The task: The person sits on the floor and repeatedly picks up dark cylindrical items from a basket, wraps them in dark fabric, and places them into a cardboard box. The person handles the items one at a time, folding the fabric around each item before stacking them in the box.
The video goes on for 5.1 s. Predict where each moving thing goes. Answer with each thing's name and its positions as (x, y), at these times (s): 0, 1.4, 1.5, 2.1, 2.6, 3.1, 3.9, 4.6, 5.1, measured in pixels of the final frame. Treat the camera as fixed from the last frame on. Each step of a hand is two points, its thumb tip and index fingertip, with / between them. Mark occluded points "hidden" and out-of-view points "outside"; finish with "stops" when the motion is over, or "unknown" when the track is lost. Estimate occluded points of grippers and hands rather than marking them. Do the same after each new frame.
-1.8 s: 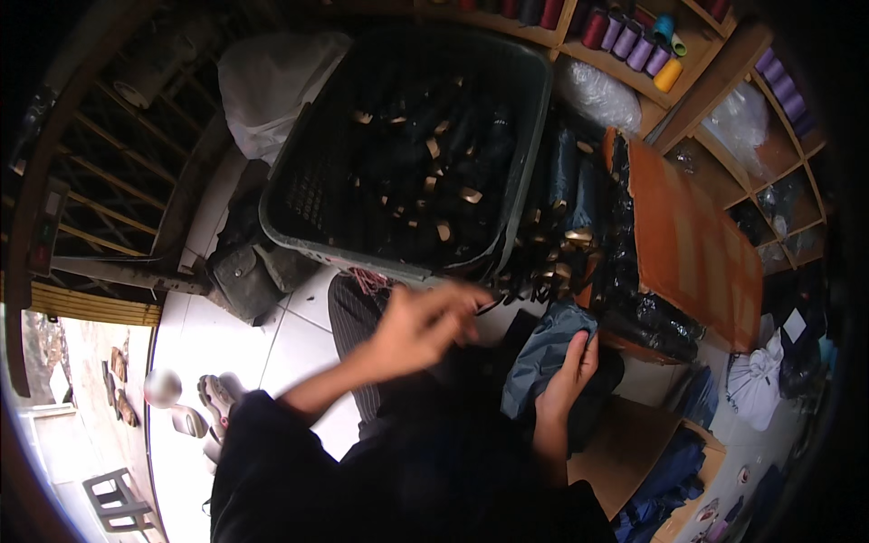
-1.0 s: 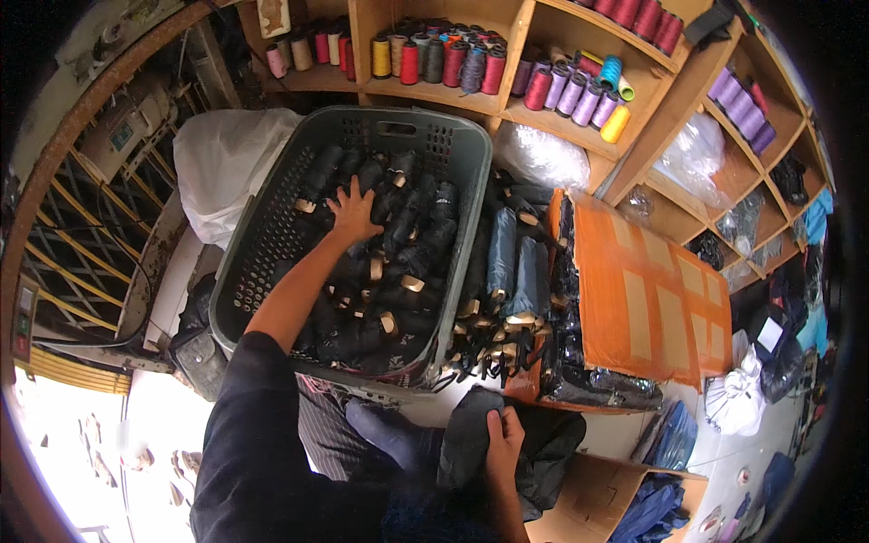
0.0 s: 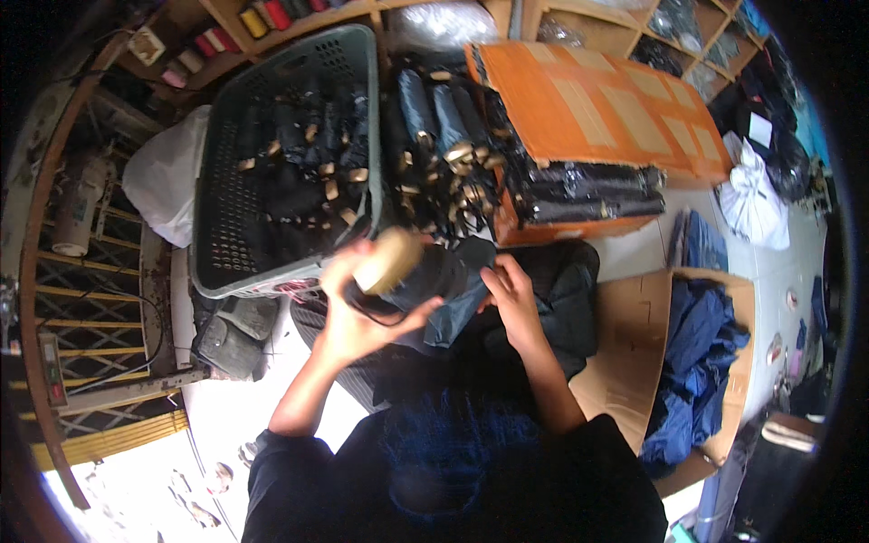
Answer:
blue-gray fabric umbrella sleeve: (459, 296) (453, 287) (456, 287) (448, 293) (451, 297) (440, 298) (455, 287) (452, 283) (424, 284)
dark folded umbrella with tan handle: (415, 274) (497, 343) (499, 343) (498, 356) (498, 351) (481, 352) (485, 326) (476, 332) (463, 336)
left hand: (438, 308)/(374, 239) (464, 316)/(459, 308) (464, 322)/(457, 315) (465, 322)/(458, 315) (461, 331)/(466, 317) (444, 333)/(455, 319) (469, 330)/(464, 318) (426, 295)/(422, 283) (435, 293)/(454, 290)
right hand: (484, 270)/(483, 270) (491, 327)/(485, 318) (494, 326)/(490, 316) (483, 352)/(489, 327) (485, 336)/(488, 318) (470, 336)/(476, 318) (469, 339)/(486, 306) (465, 344)/(483, 309) (465, 349)/(485, 304)

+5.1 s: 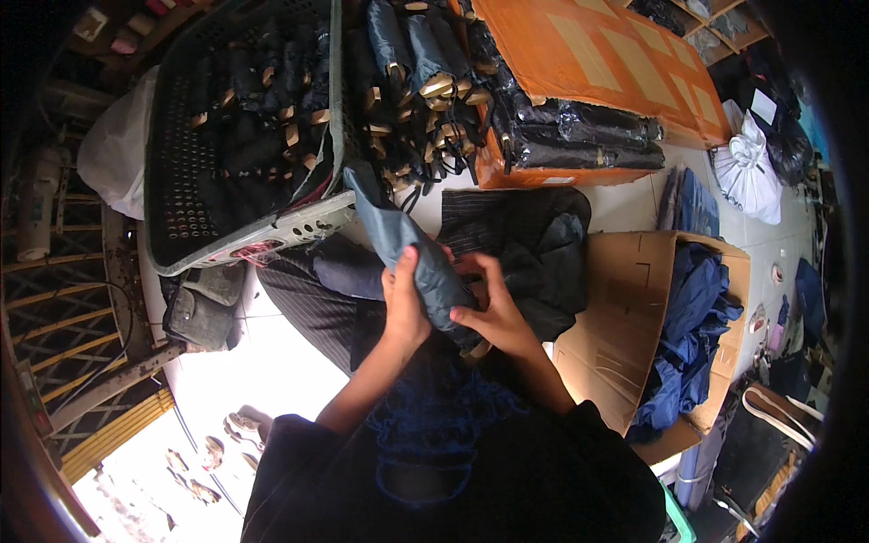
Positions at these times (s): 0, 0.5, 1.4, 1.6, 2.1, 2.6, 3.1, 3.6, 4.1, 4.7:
blue-gray fabric umbrella sleeve: (396, 238) (408, 180) (391, 173) (401, 173) (374, 169) (418, 190) (425, 187) (450, 208) (413, 174) (423, 194)
dark folded umbrella with tan handle: (443, 296) (452, 272) (448, 264) (450, 261) (429, 247) (451, 245) (448, 236) (462, 234) (426, 210) (437, 219)
left hand: (409, 248)/(431, 242) (426, 226)/(419, 217) (422, 227)/(444, 213) (445, 230)/(456, 221) (385, 197)/(434, 196) (467, 244)/(466, 225) (471, 237)/(474, 223) (497, 269)/(486, 240) (443, 222)/(443, 195) (463, 233)/(469, 232)
right hand: (446, 310)/(467, 257) (448, 305)/(479, 259) (441, 311)/(465, 248) (446, 312)/(459, 255) (483, 288)/(492, 232) (484, 268)/(484, 242) (464, 273)/(477, 235) (476, 263)/(505, 226) (454, 259)/(446, 246) (461, 253)/(463, 237)

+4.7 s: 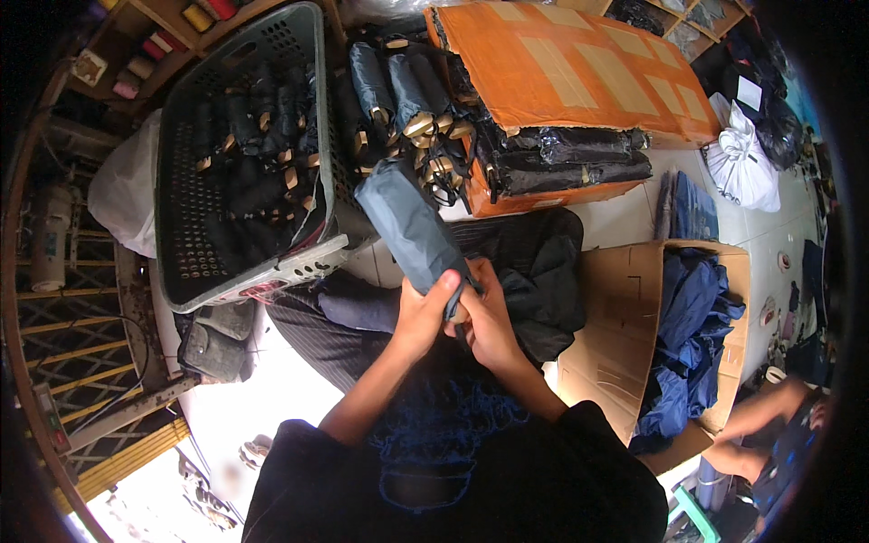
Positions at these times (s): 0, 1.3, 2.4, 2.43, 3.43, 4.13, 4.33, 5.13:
blue-gray fabric umbrella sleeve: (411, 231) (408, 75) (407, 87) stops
dark folded umbrella with tan handle: (425, 254) (410, 97) hidden hidden hidden hidden hidden hidden
blue-gray fabric umbrella sleeve: hidden hidden (494, 287) (492, 284) (441, 285) (416, 291) (398, 296) (391, 305)
dark folded umbrella with white logo: hidden hidden hidden hidden hidden (208, 224) (231, 209) (254, 188)
left hand: (447, 266)/(455, 264) (418, 206)/(413, 179) (479, 303)/(471, 292) (475, 300)/(466, 289) (430, 294)/(420, 287) (386, 294)/(377, 281) (387, 302)/(379, 292) (381, 307)/(373, 299)
right hand: (450, 284)/(452, 268) (423, 99)/(429, 104) (545, 292)/(560, 271) (536, 292)/(547, 271) (456, 282)/(450, 262) (267, 223)/(266, 219) (246, 201)/(245, 191) (252, 201)/(257, 174)

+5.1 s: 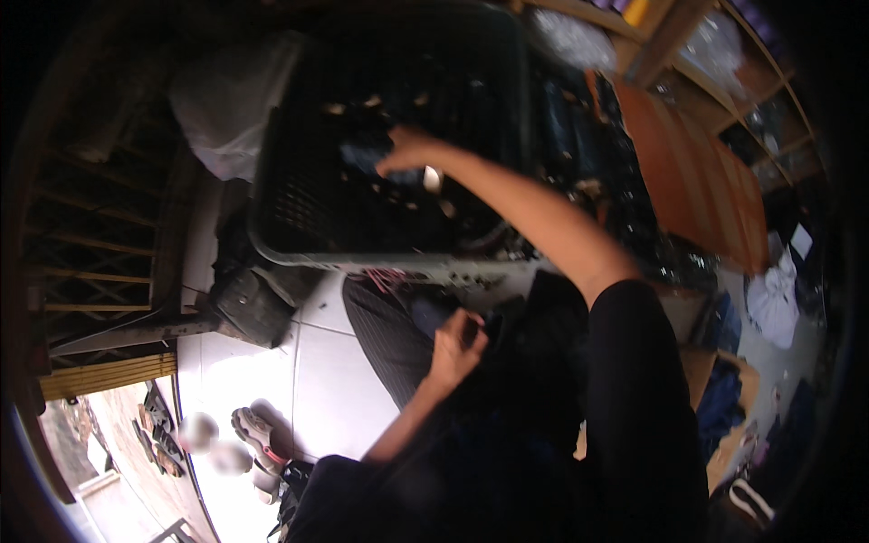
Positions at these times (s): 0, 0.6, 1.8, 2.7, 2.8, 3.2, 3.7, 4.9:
blue-gray fabric umbrella sleeve: (492, 333) (549, 324) (526, 301) (541, 290) (538, 287) (529, 291) (543, 280) (551, 282)
dark folded umbrella with white logo: (387, 163) (573, 386) (579, 371) (567, 370) (566, 368) (559, 367) (562, 370) (573, 373)
left hand: (480, 331)/(476, 321) (539, 334)/(542, 327) (545, 351)/(554, 342) (532, 331)/(524, 320) (524, 303)/(516, 300) (541, 320)/(541, 324) (548, 326)/(544, 318) (554, 354)/(553, 347)
right hand: (380, 175)/(388, 149) (576, 399)/(563, 354) (563, 385)/(569, 330) (563, 377)/(568, 330) (560, 378)/(567, 329) (557, 373)/(566, 322) (561, 369)/(561, 322) (590, 368)/(555, 348)

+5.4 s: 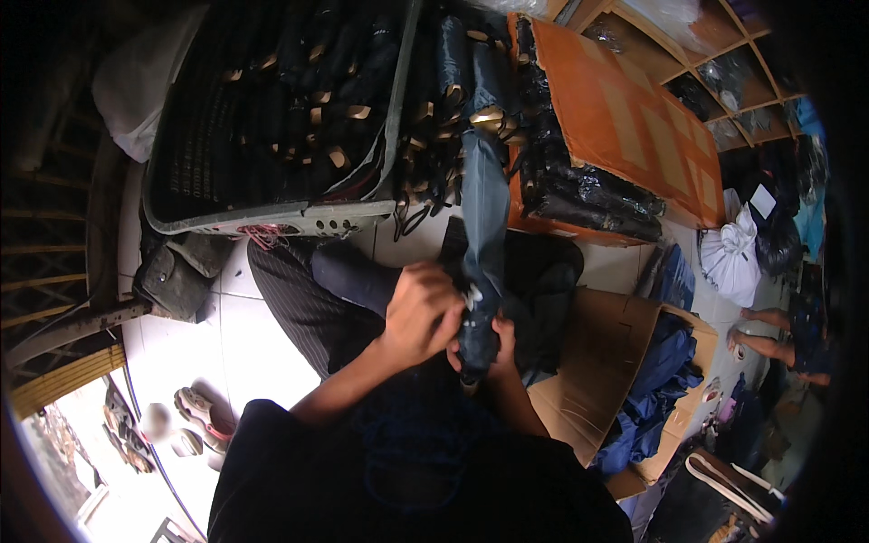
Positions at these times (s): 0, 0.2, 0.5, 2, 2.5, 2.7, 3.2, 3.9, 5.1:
blue-gray fabric umbrella sleeve: (483, 204) (485, 211) (482, 211) (436, 197) (392, 192) (385, 200) (382, 209) (398, 178) (418, 181)
dark folded umbrella with white logo: (478, 326) (474, 314) (470, 310) (470, 298) (461, 285) (463, 286) (465, 291) (459, 290) (471, 285)
left hand: (460, 302)/(461, 298) (451, 291)/(430, 256) (459, 246)/(459, 227) (459, 273)/(459, 249) (441, 250)/(441, 221) (434, 257)/(444, 224) (447, 266)/(438, 221) (432, 244)/(438, 180) (451, 239)/(469, 213)
right hand: (498, 320)/(479, 276) (493, 319)/(491, 264) (484, 320)/(490, 259) (465, 310)/(495, 248) (440, 304)/(479, 266) (441, 304)/(478, 265) (443, 303)/(469, 263) (433, 314)/(464, 262) (443, 313)/(459, 261)

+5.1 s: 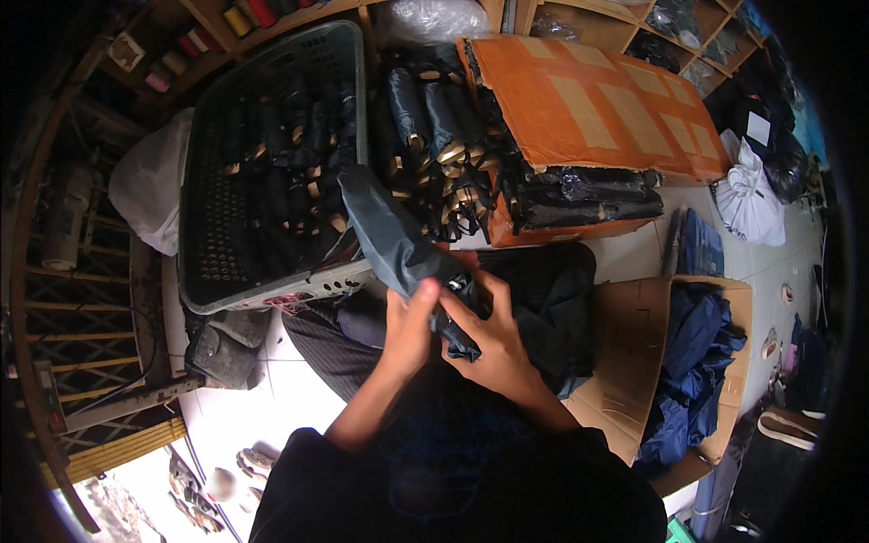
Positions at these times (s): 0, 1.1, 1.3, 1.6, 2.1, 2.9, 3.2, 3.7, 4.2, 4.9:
blue-gray fabric umbrella sleeve: (390, 233) (387, 234) (343, 226) (385, 229) (405, 226) (440, 226) (439, 221) (449, 215) (446, 206) (431, 244)
dark folded umbrella with white logo: (458, 312) (452, 324) (431, 327) (446, 337) (447, 336) (469, 333) (467, 327) (481, 316) (480, 311) (496, 318)
left hand: (421, 276)/(444, 249) (430, 312)/(445, 269) (394, 313)/(433, 261) (426, 307)/(448, 245) (452, 280)/(454, 259) (448, 308)/(450, 290) (437, 309)/(445, 293) (454, 303)/(454, 287) (457, 291)/(458, 279) (411, 258)/(411, 256)
right hand: (447, 342)/(438, 294) (436, 353)/(432, 305) (471, 349)/(477, 267) (444, 326)/(431, 286) (438, 328)/(436, 283) (466, 302)/(460, 280) (461, 301)/(461, 275) (465, 302)/(475, 266) (469, 299)/(480, 262) (492, 324)/(487, 287)

